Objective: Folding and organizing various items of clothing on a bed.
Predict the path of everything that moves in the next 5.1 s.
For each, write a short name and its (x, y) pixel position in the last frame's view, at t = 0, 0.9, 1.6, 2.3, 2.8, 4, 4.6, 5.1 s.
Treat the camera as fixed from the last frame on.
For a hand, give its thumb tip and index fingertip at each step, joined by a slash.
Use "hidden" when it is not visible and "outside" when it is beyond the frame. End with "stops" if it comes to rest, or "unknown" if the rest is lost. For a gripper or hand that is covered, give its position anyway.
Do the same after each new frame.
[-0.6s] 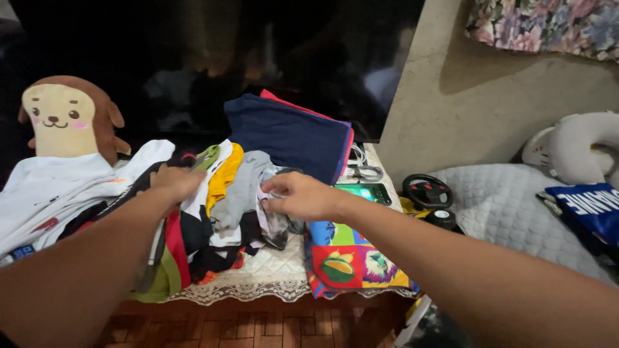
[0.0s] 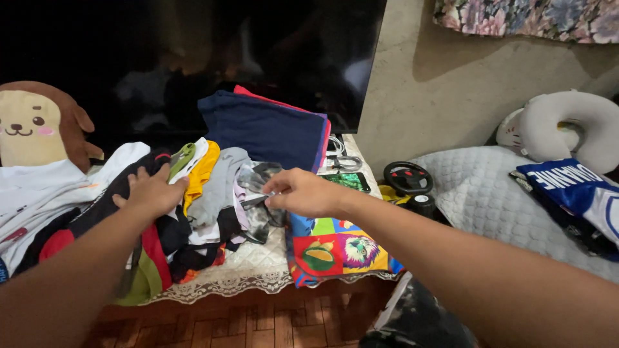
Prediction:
black and red shorts with white lettering: (104, 208) (116, 207) (108, 203) (100, 209) (126, 232) (129, 230) (419, 166) (508, 291)
left hand: (184, 175)/(163, 162) (157, 176)/(155, 174) (135, 163)/(130, 176) (118, 162)/(123, 172) (216, 206)/(209, 191) (170, 172)/(170, 155) (410, 24)/(381, 36) (458, 183)/(456, 211)
right hand: (269, 205)/(265, 194) (271, 209)/(268, 202) (267, 223)/(263, 218) (301, 210)/(293, 205) (294, 210)/(286, 206) (315, 208)/(305, 202) (494, 123)/(470, 124) (602, 232)/(580, 235)

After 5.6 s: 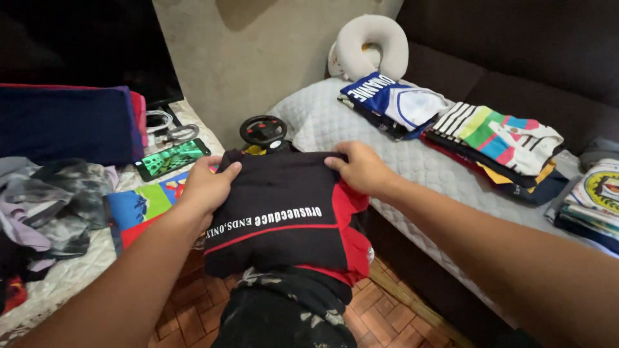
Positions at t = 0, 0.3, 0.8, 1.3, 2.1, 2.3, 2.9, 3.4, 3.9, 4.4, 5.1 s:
black and red shorts with white lettering: (285, 213) (314, 233) (326, 235) (325, 237) (313, 235) (311, 235) (313, 239) (315, 236) (311, 230) stops
left hand: (240, 167)/(238, 167) (293, 187)/(287, 172) (314, 187)/(309, 178) (328, 174)/(325, 172) (315, 173)/(309, 167) (301, 182)/(300, 175) (312, 179)/(303, 169) (279, 209)/(277, 200) (309, 248)/(290, 201) (292, 189)/(299, 181) (309, 177)/(305, 167)
right hand: (326, 166)/(330, 165) (306, 186)/(307, 173) (324, 190)/(322, 173) (324, 185)/(326, 171) (317, 186)/(319, 168) (308, 190)/(309, 173) (308, 189)/(309, 172) (303, 204)/(302, 184) (301, 204)/(299, 181) (305, 201)/(310, 175) (315, 181)/(317, 171)

